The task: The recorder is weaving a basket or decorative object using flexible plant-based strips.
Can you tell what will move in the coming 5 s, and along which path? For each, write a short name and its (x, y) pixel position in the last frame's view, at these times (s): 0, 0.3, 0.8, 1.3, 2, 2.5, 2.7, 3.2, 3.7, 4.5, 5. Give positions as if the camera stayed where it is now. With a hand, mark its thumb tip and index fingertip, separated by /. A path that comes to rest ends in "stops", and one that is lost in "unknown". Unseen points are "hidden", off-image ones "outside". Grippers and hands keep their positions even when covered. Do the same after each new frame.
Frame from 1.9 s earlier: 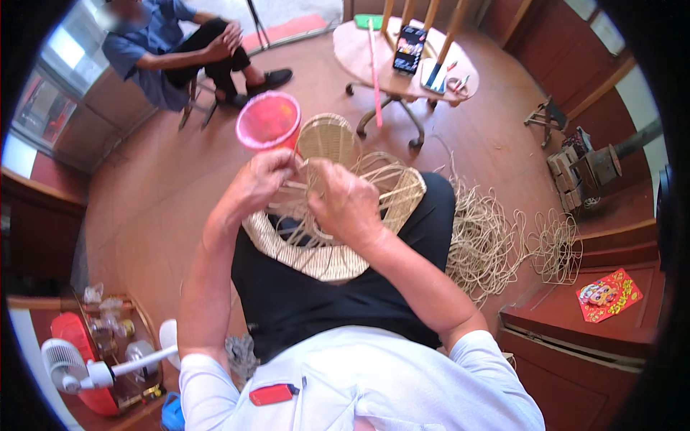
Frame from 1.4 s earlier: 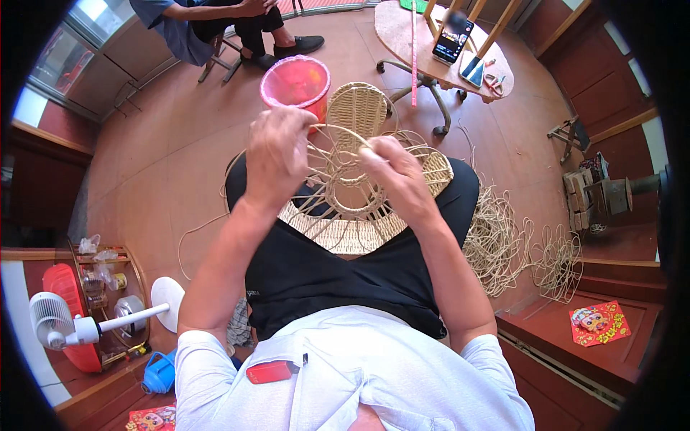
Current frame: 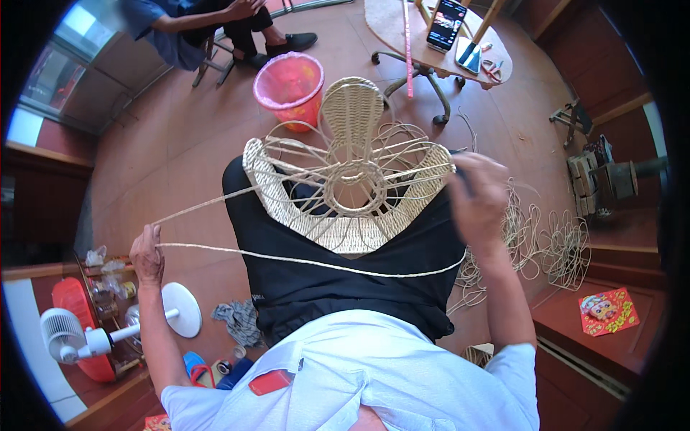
long beige weaving strand: (205, 247) (190, 255) (143, 207) (323, 285) (350, 137) (352, 57) (366, 69) (345, 48) (347, 54) (471, 119) (415, 111)
left hand: (156, 229)/(153, 235) (142, 234)/(141, 240) (73, 198)/(71, 205) (210, 197)/(209, 186) (331, 172)/(341, 154) (352, 151)/(349, 148) (353, 153)/(351, 147) (352, 158)/(352, 149) (350, 163)/(349, 156) (373, 161)/(371, 157) (377, 158)/(371, 151)
right hand: (452, 180)/(457, 163) (339, 171)/(337, 163) (329, 158)/(332, 141) (332, 157)/(327, 106) (392, 149)/(383, 141) (392, 87)/(392, 56) (395, 114)/(401, 74) (366, 133)/(360, 84) (363, 130)/(359, 73) (517, 127)/(523, 111) (411, 163)/(409, 158)

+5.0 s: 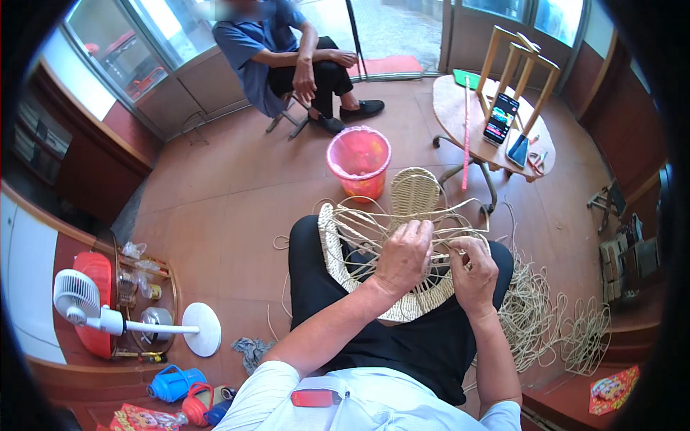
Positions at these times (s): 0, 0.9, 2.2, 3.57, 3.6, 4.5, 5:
long beige weaving strand: (466, 205) (450, 198) (443, 194) (476, 227) (476, 226) (512, 320) (475, 287)
right hand: (455, 250)/(455, 245) (471, 243)/(479, 221) (444, 234)/(447, 223) (435, 239)/(437, 216) (431, 238)/(433, 217) (580, 393)/(576, 395) (503, 290)/(507, 272)

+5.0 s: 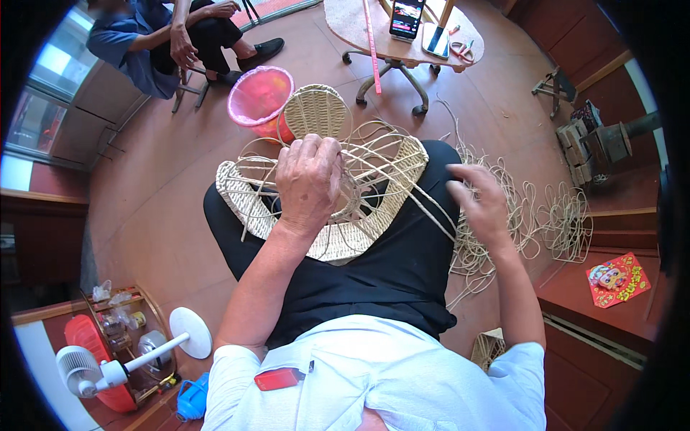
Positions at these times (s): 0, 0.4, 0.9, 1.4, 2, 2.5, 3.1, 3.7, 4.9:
long beige weaving strand: (420, 199) (411, 197) (407, 162) (397, 139) (399, 147) (392, 141) (379, 152) (266, 118) (305, 61)
left hand: (339, 155)/(334, 153) (339, 152)/(334, 149) (337, 135)/(335, 129) (333, 139)/(332, 131) (334, 141)/(335, 128) (345, 139)/(342, 125) (303, 164)/(305, 143) (216, 95)/(237, 98) (316, 146)/(305, 140)
right hand: (458, 193)/(457, 171) (457, 162)/(451, 159) (369, 195)/(361, 164) (343, 176)/(342, 158) (345, 178)/(346, 166) (345, 175)/(347, 165) (344, 176)/(343, 158) (334, 197)/(323, 156) (338, 196)/(329, 162)

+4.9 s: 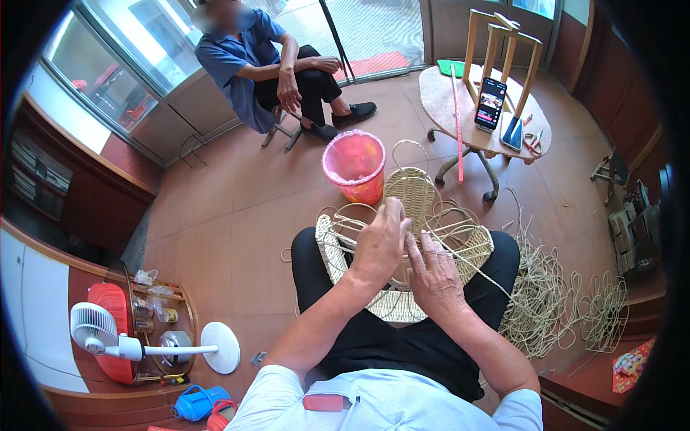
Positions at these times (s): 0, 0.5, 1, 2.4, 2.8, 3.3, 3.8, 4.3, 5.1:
long beige weaving strand: (408, 143) (386, 219) (247, 260) (356, 222) (224, 255) (260, 279) (307, 255) (495, 277) (290, 266)
left hand: (405, 220)/(397, 214) (359, 244)/(359, 231) (164, 255)/(174, 261) (339, 230)/(336, 229) (167, 264)/(165, 270) (241, 294)/(246, 306) (302, 273)/(303, 274) (453, 298)/(452, 286) (250, 267)/(249, 269)
right hand: (413, 267)/(412, 236) (403, 254)/(402, 234) (388, 245)/(393, 240) (387, 241)/(392, 233) (387, 233)/(385, 211) (380, 223)/(364, 193) (381, 222)/(377, 187) (548, 235)/(551, 222) (554, 268)/(558, 257)

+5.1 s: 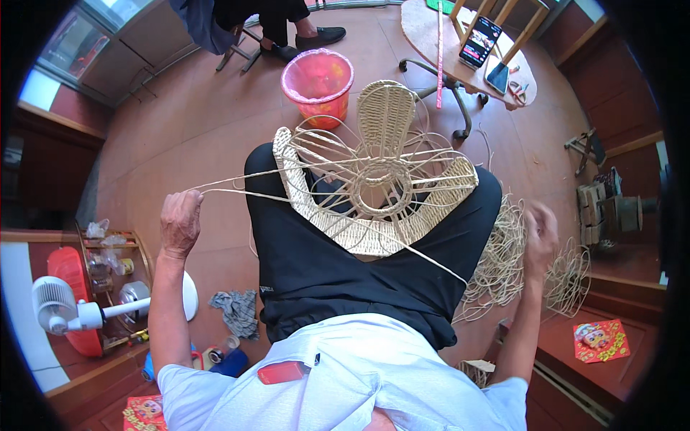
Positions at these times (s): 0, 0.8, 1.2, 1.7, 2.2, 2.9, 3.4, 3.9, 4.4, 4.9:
long beige weaving strand: (243, 192) (213, 188) (176, 176) (220, 201) (323, 265) (412, 116) (395, 111) (388, 111) (420, 144) (489, 145)
left hand: (198, 196)/(197, 198) (155, 191)/(152, 196) (105, 167)/(106, 167) (127, 159)/(128, 159) (309, 186)/(309, 180) (377, 171)/(384, 160) (389, 154)/(387, 150) (385, 162)/(384, 153) (392, 168)/(397, 153) (396, 163)/(404, 152)
right hand: (530, 217)/(534, 207) (364, 164)/(372, 157) (363, 154)/(368, 143) (362, 152)/(365, 110) (356, 142)/(368, 95) (449, 129)/(434, 129) (407, 136)/(413, 90) (398, 130)/(398, 76) (426, 168)/(429, 154) (556, 158)/(558, 158)

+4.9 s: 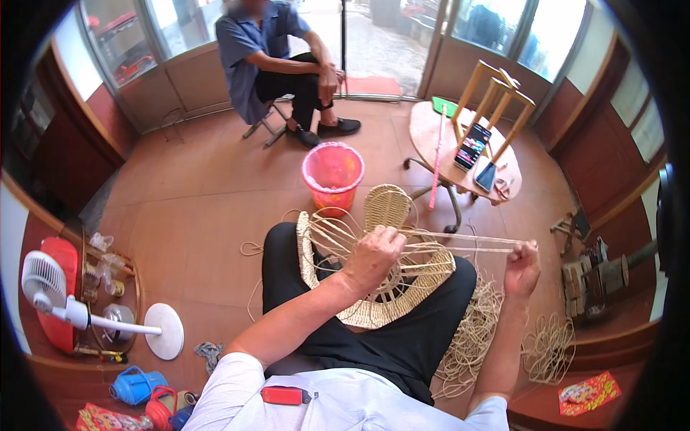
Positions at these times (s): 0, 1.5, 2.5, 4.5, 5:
long beige weaving strand: (469, 238) (432, 224) (485, 319) (419, 244) (444, 232)
right hand: (529, 243)/(531, 242) (457, 254)/(463, 237) (579, 392)/(578, 394) (419, 278)/(421, 256) (401, 243)/(407, 219)

